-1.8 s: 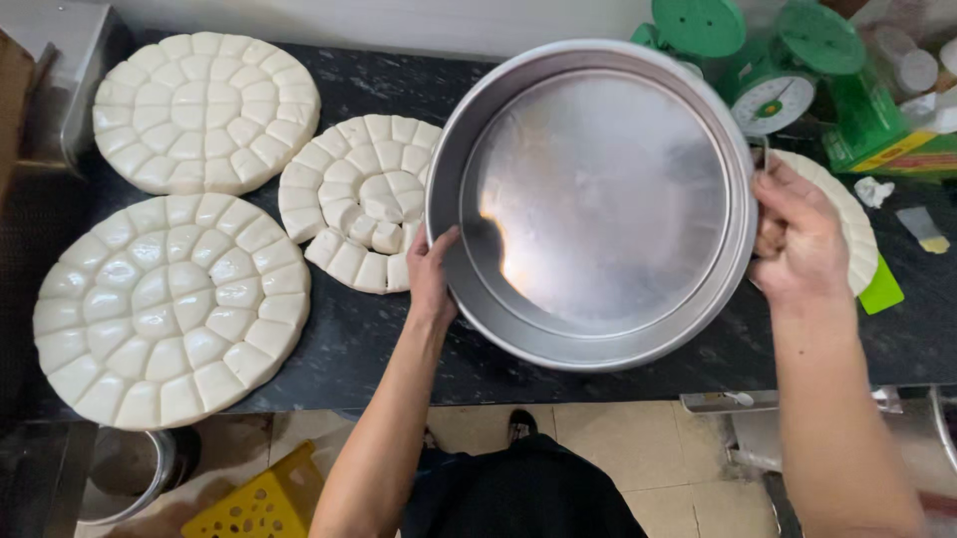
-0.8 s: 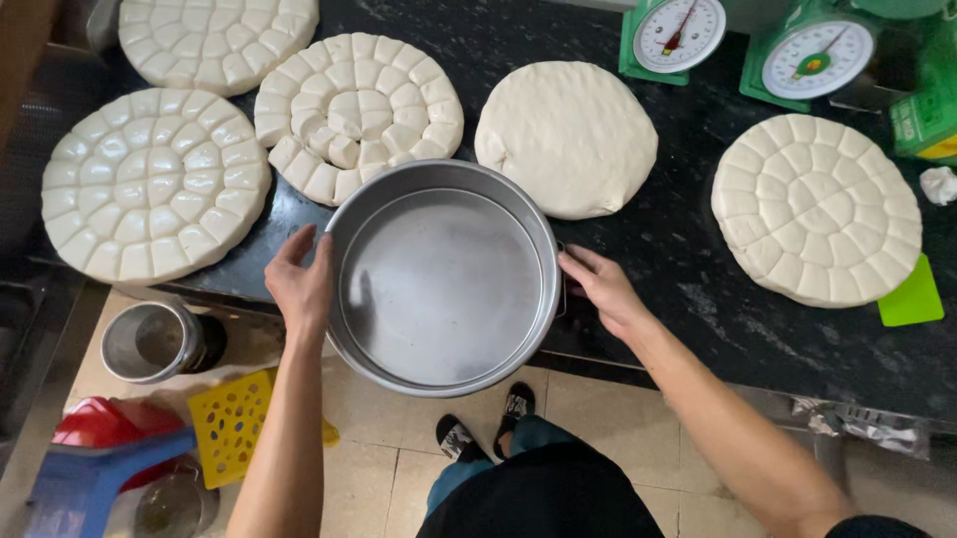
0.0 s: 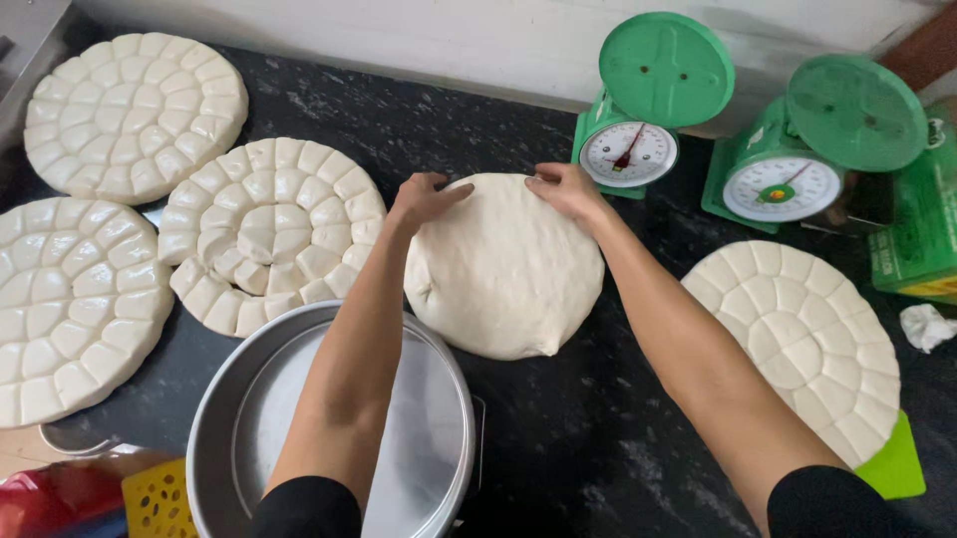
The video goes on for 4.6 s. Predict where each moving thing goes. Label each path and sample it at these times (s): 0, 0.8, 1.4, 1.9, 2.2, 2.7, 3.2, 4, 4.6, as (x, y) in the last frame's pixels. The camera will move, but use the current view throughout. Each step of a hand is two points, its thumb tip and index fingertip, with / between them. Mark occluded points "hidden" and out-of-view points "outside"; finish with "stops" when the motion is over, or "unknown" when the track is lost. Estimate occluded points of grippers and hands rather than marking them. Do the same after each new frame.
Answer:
large round slab of white dough: (504, 266) (513, 271) (512, 272) (612, 296) (442, 457) (329, 458) (437, 419) (503, 400) (510, 388)
left hand: (467, 194)/(440, 181) (491, 243)/(491, 220) (484, 277)/(495, 244) (513, 405)/(543, 262) outside/(337, 424) outside/(302, 493) (370, 509)/(419, 477) (500, 394)/(499, 345) (474, 358)/(467, 311)
right hand: (528, 186)/(540, 169) (548, 229)/(534, 201) (555, 278)/(537, 234) (705, 347)/(674, 224) (559, 454)/(502, 345) (441, 482)/(377, 479) (553, 469)/(495, 467) (495, 347)/(511, 302) (466, 343)/(474, 296)

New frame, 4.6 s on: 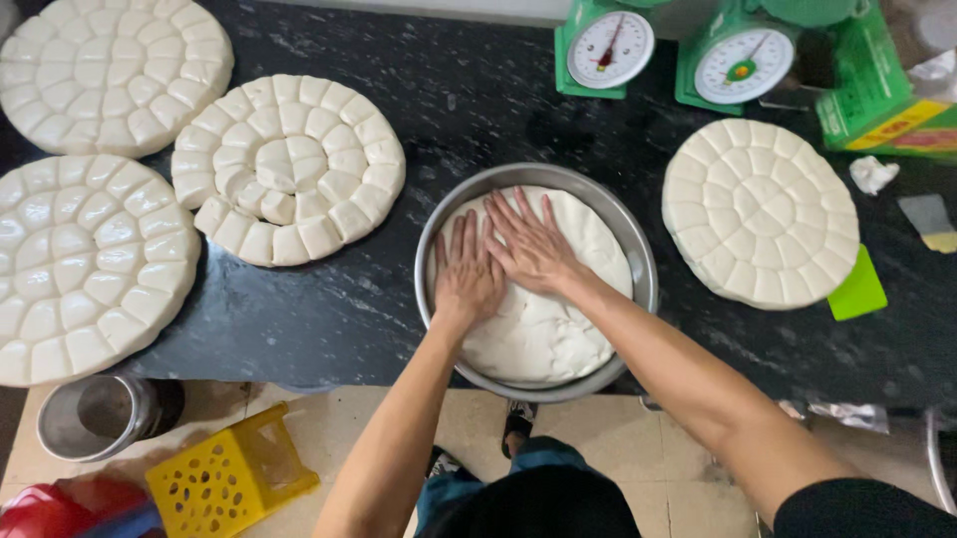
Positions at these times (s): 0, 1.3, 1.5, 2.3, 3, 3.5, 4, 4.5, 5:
round metal pan: (535, 282) (535, 282) (529, 287) (552, 313) (552, 313) (536, 319) (552, 323) stops
large round slab of white dough: (532, 285) (522, 294) (525, 293) (555, 306) (540, 326) (537, 325) (555, 331) stops
left hand: (496, 260)/(483, 218) (506, 307)/(493, 275) (466, 238)/(440, 197) (524, 272)/(515, 225) (546, 304)/(548, 260) (581, 317)/(582, 275) (549, 287)/(538, 242) (570, 305)/(558, 261) (561, 326)/(557, 278)
right hand: (487, 246)/(489, 203) (557, 242)/(572, 203) (626, 267)/(648, 238) (516, 256)/(525, 211) (556, 271)/(564, 229) (643, 291)/(651, 261) (541, 279)/(533, 233) (569, 270)/(573, 228) (569, 314)/(587, 269)

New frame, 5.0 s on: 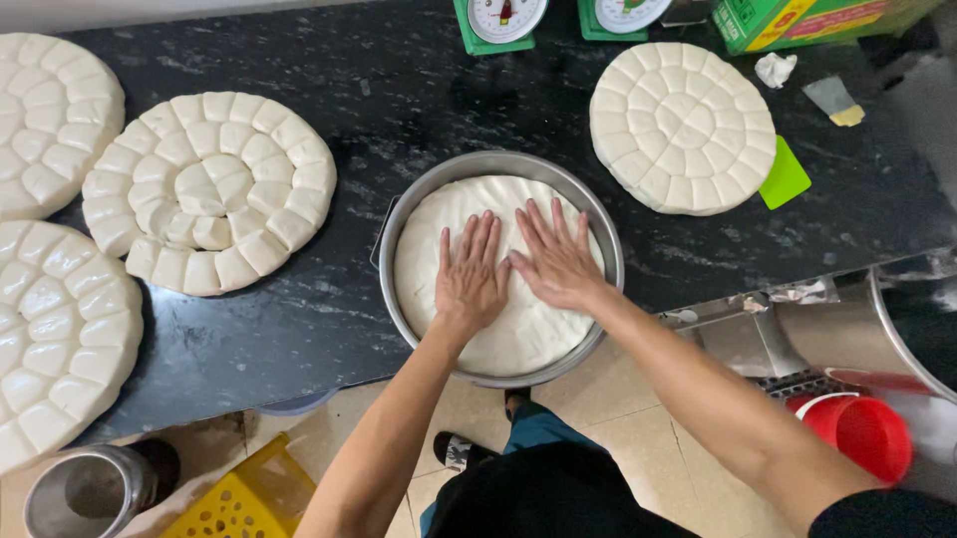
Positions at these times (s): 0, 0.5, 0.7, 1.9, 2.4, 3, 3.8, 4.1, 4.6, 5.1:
round metal pan: (501, 269) (519, 279) (510, 283) (726, 409) outside outside outside outside outside outside
large round slab of white dough: (499, 275) (518, 288) (512, 293) (695, 392) outside outside hidden hidden hidden hidden
left hand: (509, 265)/(495, 222) (437, 234)/(404, 202) (420, 239)/(404, 232) (620, 412)/(609, 405) outside outside outside outside outside outside
right hand: (515, 254)/(521, 209) (497, 302)/(496, 253) (532, 270)/(526, 226) (741, 469)/(735, 470) outside outside outside outside outside outside

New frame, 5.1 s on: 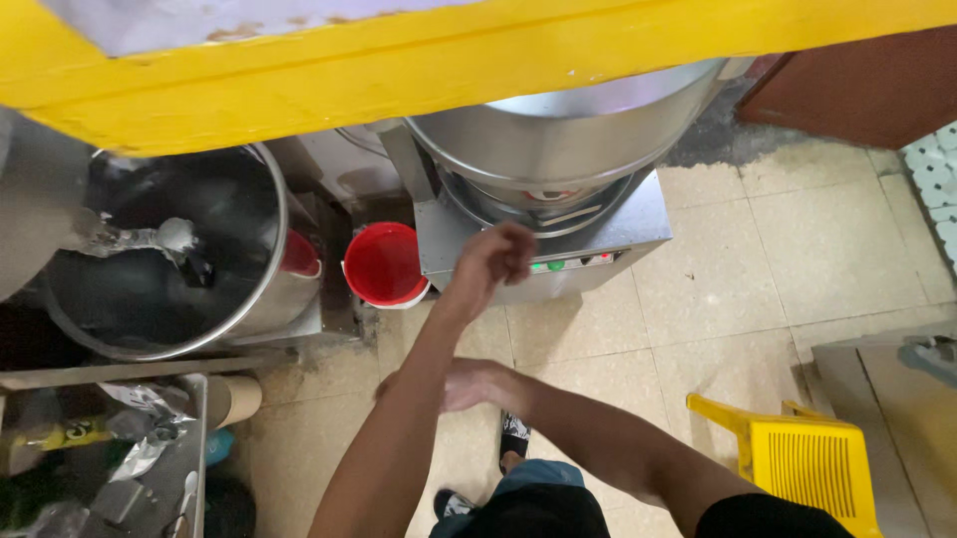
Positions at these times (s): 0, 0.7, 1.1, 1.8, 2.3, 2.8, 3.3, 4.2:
left hand: (507, 245)/(525, 245) (568, 302)/(593, 313) (586, 362)/(607, 376) (600, 457)/(626, 462) (429, 327)/(451, 328) (479, 291)/(497, 292) (478, 245)/(499, 247) (474, 251)/(484, 247)
right hand: (405, 405)/(388, 402) (262, 419)/(240, 437) (263, 446)/(246, 465) (297, 510)/(313, 526) (554, 256)/(539, 262) (606, 203)/(590, 203) (607, 194)/(582, 194) (590, 221)/(569, 226)

